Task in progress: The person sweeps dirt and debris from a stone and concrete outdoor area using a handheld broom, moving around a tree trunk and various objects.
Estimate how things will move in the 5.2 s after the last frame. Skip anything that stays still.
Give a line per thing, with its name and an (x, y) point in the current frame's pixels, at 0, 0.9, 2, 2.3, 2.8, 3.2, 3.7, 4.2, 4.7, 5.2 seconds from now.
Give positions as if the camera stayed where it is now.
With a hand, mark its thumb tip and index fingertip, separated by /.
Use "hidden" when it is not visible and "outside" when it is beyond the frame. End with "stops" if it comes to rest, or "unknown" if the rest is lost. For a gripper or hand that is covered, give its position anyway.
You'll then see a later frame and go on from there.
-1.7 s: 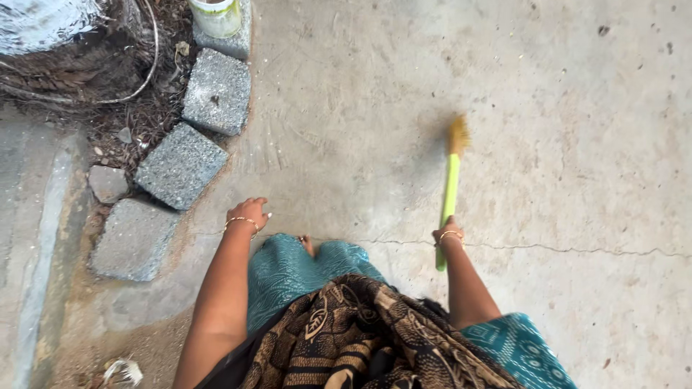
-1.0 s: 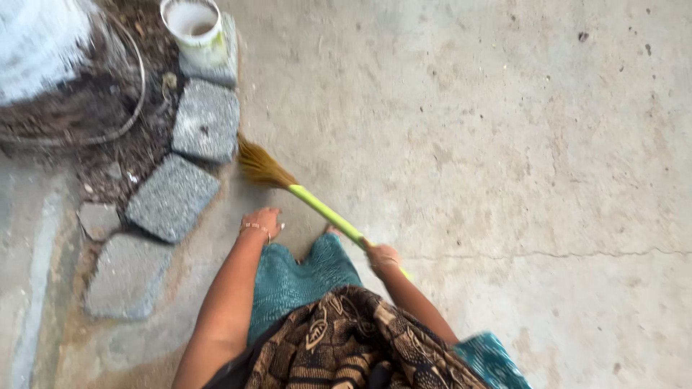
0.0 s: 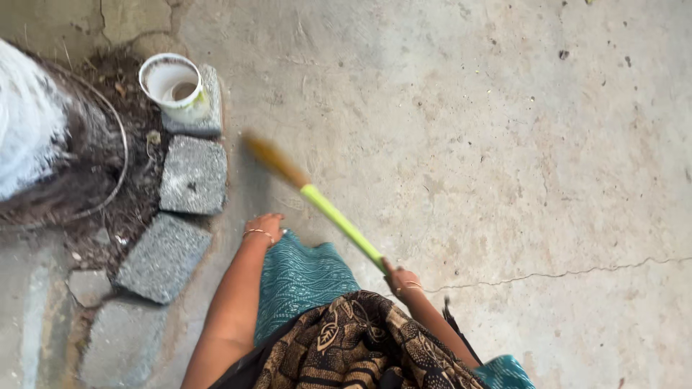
grass broom with lime-green handle: (323, 203) (401, 165) (363, 145) (302, 196) (421, 175) (339, 214) (426, 177) (287, 142) (419, 142) (344, 81)
left hand: (283, 232)/(283, 216) (240, 188)/(241, 173) (231, 205)/(231, 191) (251, 211)/(250, 197) (257, 236)/(255, 221) (268, 231)/(267, 217) (262, 213)/(263, 200) (269, 135)/(271, 133) (253, 128)/(256, 119) (256, 123)/(261, 117)
right hand: (383, 278)/(380, 259) (390, 245)/(410, 234) (388, 231)/(399, 222) (363, 259)/(366, 248) (431, 244)/(440, 245) (406, 269)/(406, 257) (433, 237)/(442, 240) (349, 194)/(340, 183) (415, 197)/(428, 190) (374, 167)/(383, 149)

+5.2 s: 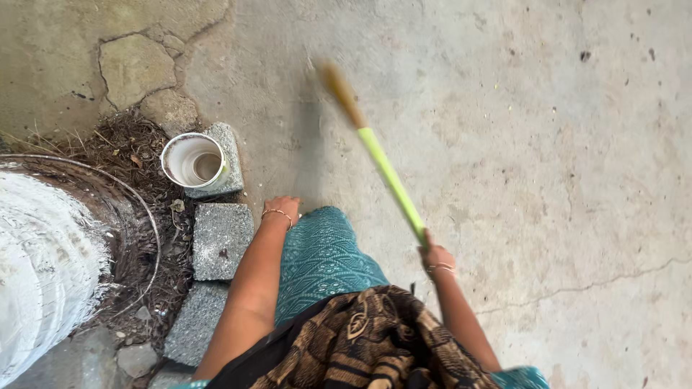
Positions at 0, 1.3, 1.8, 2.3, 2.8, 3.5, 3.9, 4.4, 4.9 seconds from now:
grass broom with lime-green handle: (377, 155) (308, 115) (424, 121) (455, 68) (316, 86) (490, 52) (334, 55) (467, 21) outside
left hand: (294, 214)/(297, 203) (274, 188)/(269, 173) (322, 146)/(317, 133) (319, 123)/(315, 111) (308, 84)/(305, 73) (331, 54)/(333, 46) (335, 42)/(336, 33) (344, 20)/(342, 12) (369, 4)/outside
right hand: (418, 247)/(424, 226) (380, 176)/(380, 158) (462, 192)/(470, 185) (463, 145)/(475, 149) (386, 126)/(388, 115) (480, 124)/(488, 138) (401, 96)/(400, 95) (484, 83)/(493, 91) (496, 46)/(506, 56)

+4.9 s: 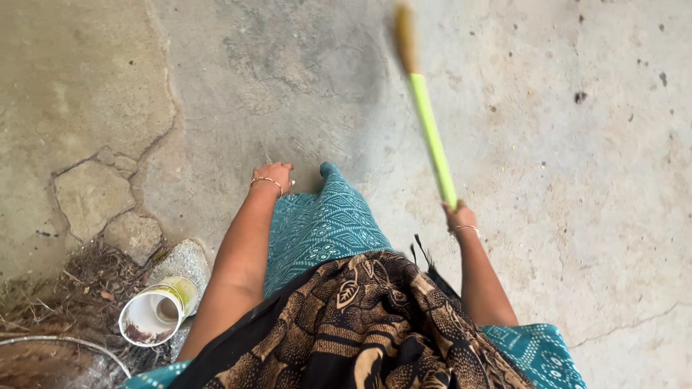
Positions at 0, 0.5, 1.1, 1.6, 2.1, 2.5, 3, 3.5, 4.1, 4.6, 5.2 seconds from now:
grass broom with lime-green handle: (424, 106) (253, 109) (468, 111) (321, 54) (253, 65) (423, 40) (370, 34) (263, 11) (541, 33) (427, 54) (345, 69)
left hand: (292, 187)/(290, 168) (243, 148)/(239, 133) (289, 100)/(294, 90) (257, 85)/(257, 72) (215, 105)/(212, 92) (219, 106)/(221, 93) (262, 75)/(263, 63) (252, 77)/(247, 65) (314, 26)/(315, 15) (329, 34)/(336, 20) (303, 58)/(308, 44)
right hand: (439, 200)/(453, 204) (326, 154)/(338, 150) (452, 160)/(449, 180) (381, 150)/(391, 150) (330, 100)/(317, 91) (411, 96)/(423, 102) (402, 132)/(408, 105) (340, 53)/(326, 43) (511, 57)/(510, 67) (427, 143)/(449, 126) (368, 145)/(382, 134)

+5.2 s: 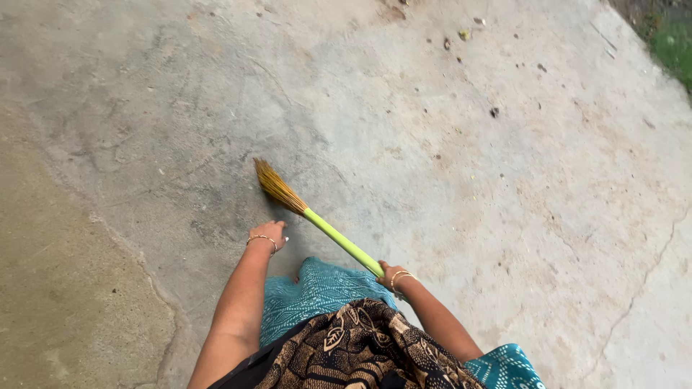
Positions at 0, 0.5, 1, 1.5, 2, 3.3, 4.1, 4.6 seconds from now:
grass broom with lime-green handle: (322, 225) (426, 245) (480, 239) (406, 273) (494, 230) (472, 280) (492, 372) outside
left hand: (285, 240)/(283, 224) (343, 255)/(343, 241) (357, 272)/(359, 256) (368, 269)/(367, 254) (349, 280)/(346, 265) (288, 300)/(286, 283) (357, 325)/(360, 308) (423, 345)/(435, 334)
right hand: (376, 280)/(380, 260) (463, 316)/(470, 300) (508, 320)/(518, 303) (474, 324)/(468, 307) (508, 303)/(520, 290) (482, 352)/(495, 339) outside outside

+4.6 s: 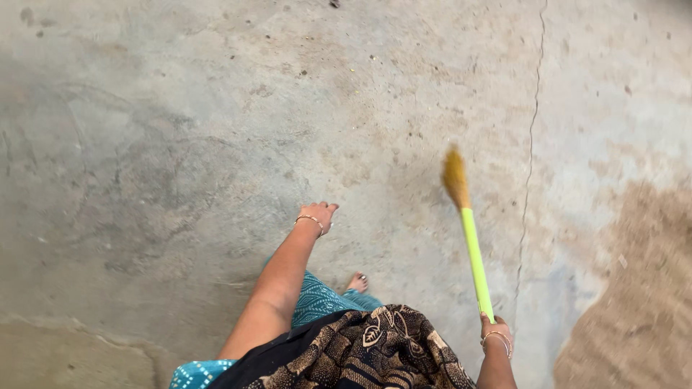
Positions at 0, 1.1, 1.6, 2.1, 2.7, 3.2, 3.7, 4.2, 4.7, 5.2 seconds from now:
grass broom with lime-green handle: (471, 236) (440, 218) (489, 368) (476, 238) (503, 320) (376, 236) (453, 232) (406, 334) (365, 173) (346, 260)
left hand: (326, 221)/(335, 205) (299, 240)/(304, 221) (366, 250)/(376, 236) (353, 233)/(358, 217) (368, 250)/(375, 235) (265, 249)/(269, 230) (276, 255)/(281, 236) (259, 254)/(259, 236) (236, 256)/(233, 238) (360, 227)/(358, 212)
right hand: (478, 303)/(495, 307) (407, 273)/(418, 267) (447, 362)/(448, 365) (436, 261)/(437, 263) (466, 316)/(465, 317) (325, 244)/(325, 245) (416, 283)/(424, 280) (359, 277)/(362, 279) (369, 245)/(377, 226) (426, 295)/(420, 265)

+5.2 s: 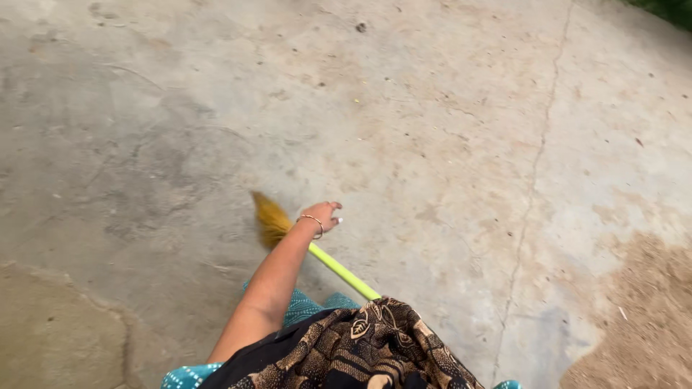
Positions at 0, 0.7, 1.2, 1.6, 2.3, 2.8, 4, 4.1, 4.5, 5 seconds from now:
grass broom with lime-green handle: (322, 256) (534, 365) (510, 308) (552, 329) (612, 352) outside outside (614, 361) (595, 338) outside
left hand: (339, 223)/(340, 209) (429, 263)/(431, 251) (489, 272)/(490, 262) (516, 271)/(517, 261) (524, 325)/(522, 311) (530, 333)/(528, 317) (527, 333)/(526, 318) (526, 329)/(522, 312) (528, 312)/(524, 296) (548, 284)/(545, 272)
right hand: (394, 302)/(394, 274) outside outside outside outside outside outside outside outside outside

